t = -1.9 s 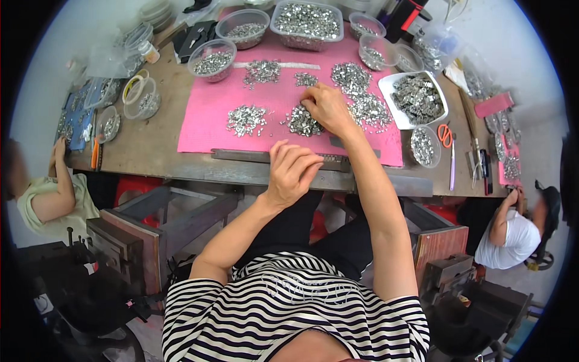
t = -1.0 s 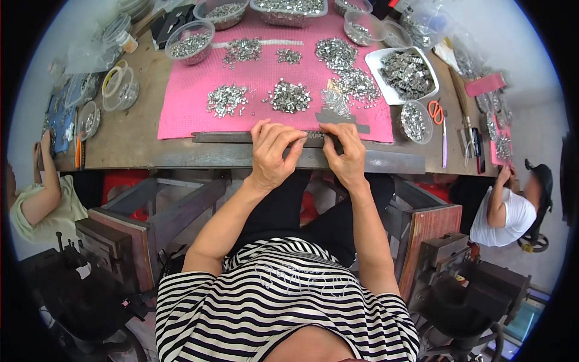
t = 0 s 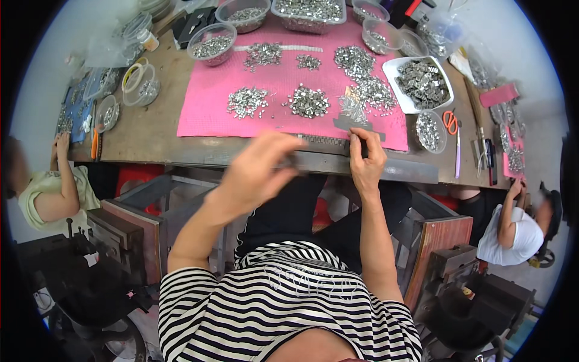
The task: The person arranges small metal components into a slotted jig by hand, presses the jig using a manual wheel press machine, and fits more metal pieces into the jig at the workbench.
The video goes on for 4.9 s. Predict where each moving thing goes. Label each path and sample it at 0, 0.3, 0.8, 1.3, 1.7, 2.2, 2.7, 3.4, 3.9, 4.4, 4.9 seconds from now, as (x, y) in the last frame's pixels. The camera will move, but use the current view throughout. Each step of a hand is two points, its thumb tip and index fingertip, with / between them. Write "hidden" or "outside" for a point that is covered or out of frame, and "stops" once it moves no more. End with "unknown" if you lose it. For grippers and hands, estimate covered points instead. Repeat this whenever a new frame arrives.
slotted metal jig: (320, 143) (330, 146) (330, 151) (310, 147) stops
flat dark metal jig bar: (286, 161) (332, 150) hidden hidden hidden hidden hidden hidden hidden hidden hidden
left hand: (291, 167)/(298, 141) (326, 151)/(330, 130) (324, 158)/(326, 147) (283, 112)/(280, 107) (279, 104)/(275, 99) (259, 125)/(261, 121) (267, 124)/(264, 119) (297, 143)/(296, 138) (297, 152)/(298, 139) (297, 149)/(297, 133) (287, 107)/(287, 97)
right hand: (353, 136)/(353, 129) (364, 145)/(365, 139) (357, 159)/(357, 159) (351, 103)/(351, 100) (316, 69)/(322, 68) (328, 102)/(331, 99) (326, 121)/(325, 116) (348, 133)/(349, 131) (343, 147)/(345, 144) (339, 147)/(339, 141) (345, 122)/(341, 112)

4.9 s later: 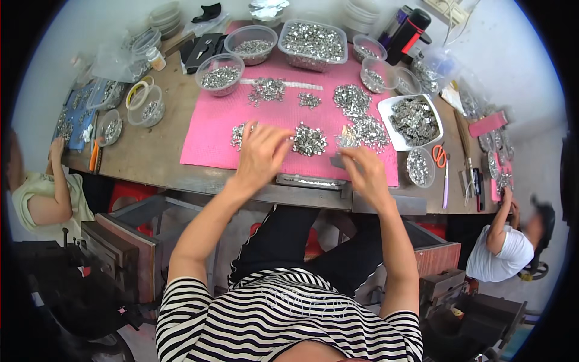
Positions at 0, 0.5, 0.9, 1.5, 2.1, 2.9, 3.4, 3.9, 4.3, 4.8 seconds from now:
slotted metal jig: (312, 183) (312, 183) (312, 183) (312, 183) (312, 183) (307, 180) (306, 181) (308, 180) (323, 183) (326, 184)
left hand: (289, 143)/(290, 134) (298, 104)/(295, 101) (299, 105)/(295, 102) (294, 100)/(291, 98) (291, 99)/(293, 94) (281, 150)/(286, 148) (283, 151)/(282, 148) (297, 160)/(296, 158) (318, 180)/(320, 176) (319, 189)/(319, 184)
right hand: (342, 159)/(339, 150) (311, 107)/(317, 106) (318, 111)/(320, 108) (331, 120)/(334, 118) (324, 161)/(323, 157) (336, 179)/(335, 176) (330, 182)/(332, 179) (342, 180)/(341, 173) stops

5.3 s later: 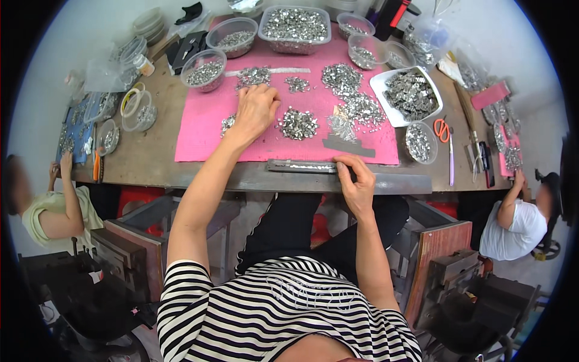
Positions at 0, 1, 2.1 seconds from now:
left hand: (278, 103)/(275, 99) (329, 135)/(327, 129) (325, 134)/(328, 128)
right hand: (339, 164)/(337, 157) (339, 163)/(336, 157) (361, 151)/(359, 144)

